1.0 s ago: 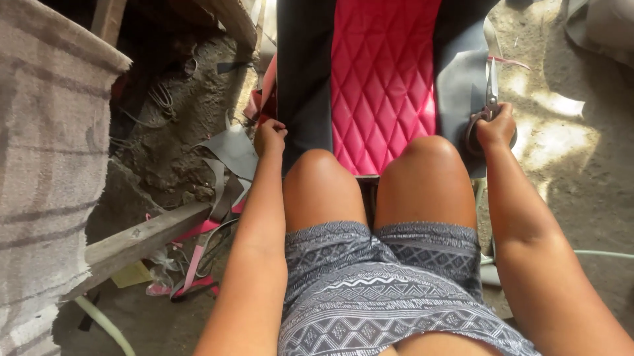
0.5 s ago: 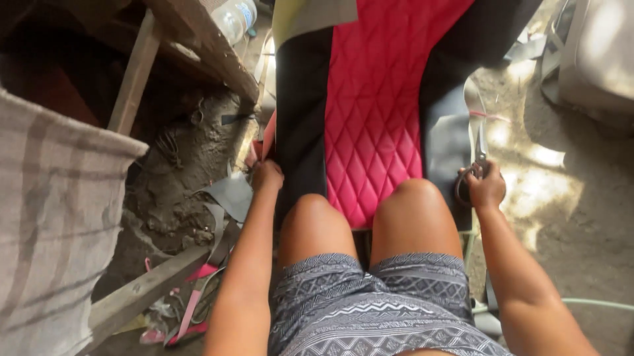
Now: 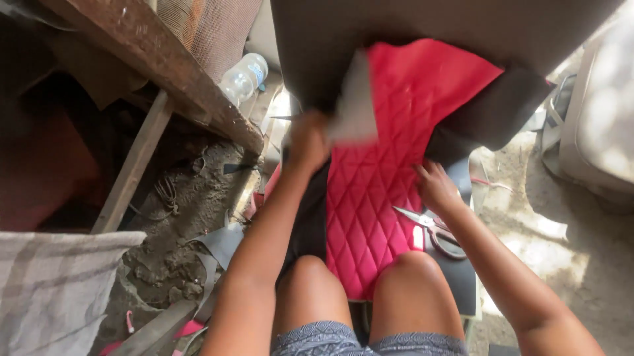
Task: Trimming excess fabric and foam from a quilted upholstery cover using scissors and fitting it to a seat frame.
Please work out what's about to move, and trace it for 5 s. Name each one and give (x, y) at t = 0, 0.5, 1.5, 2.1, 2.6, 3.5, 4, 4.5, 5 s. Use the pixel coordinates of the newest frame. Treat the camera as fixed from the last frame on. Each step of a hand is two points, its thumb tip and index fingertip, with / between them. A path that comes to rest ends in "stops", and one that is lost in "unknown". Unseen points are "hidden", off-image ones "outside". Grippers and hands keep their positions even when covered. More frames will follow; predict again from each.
pink and black quilted seat cover: (381, 168) (377, 198) (375, 206) (379, 198) (380, 196) (379, 199) (374, 200) (370, 208) (370, 223)
left hand: (325, 138)/(323, 117) (295, 127)/(302, 126) (314, 131)/(290, 130) (303, 138)/(313, 136) (321, 155)/(321, 125) (330, 149)/(312, 138) (300, 191)/(276, 181) (292, 231)/(262, 218) (290, 244)/(271, 228)
right hand: (418, 187)/(416, 173) (413, 123)/(417, 139) (475, 164)/(477, 174) (484, 148)/(489, 145) (497, 149)/(481, 140) (471, 154)/(478, 149) (471, 245)/(486, 249) (457, 254)/(469, 260) (469, 279)/(469, 277)

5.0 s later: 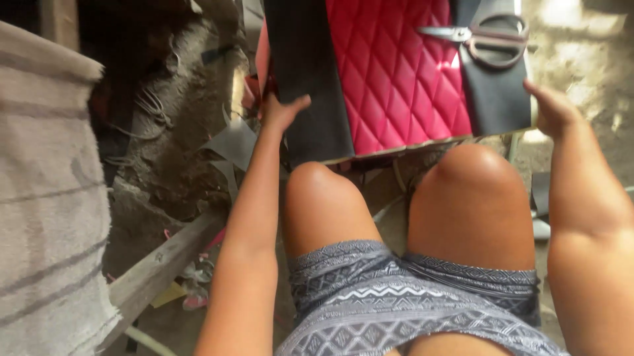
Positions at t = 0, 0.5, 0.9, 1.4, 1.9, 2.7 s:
pink and black quilted seat cover: (394, 49) (387, 45) (380, 25) (382, 27) (378, 19) (389, 29)
metal scissors: (474, 38) (474, 38) (474, 38) (474, 38) (474, 38) (486, 54)
left hand: (309, 98)/(282, 94) (299, 128)/(284, 128) (297, 124)/(272, 122) (302, 128)/(276, 126) (302, 123)/(276, 114) outside
right hand: (519, 82)/(516, 87) (498, 107)/(497, 107) (487, 101)/(489, 101) (484, 106)/(483, 106) (487, 109)/(487, 105) (496, 71)/(488, 39)

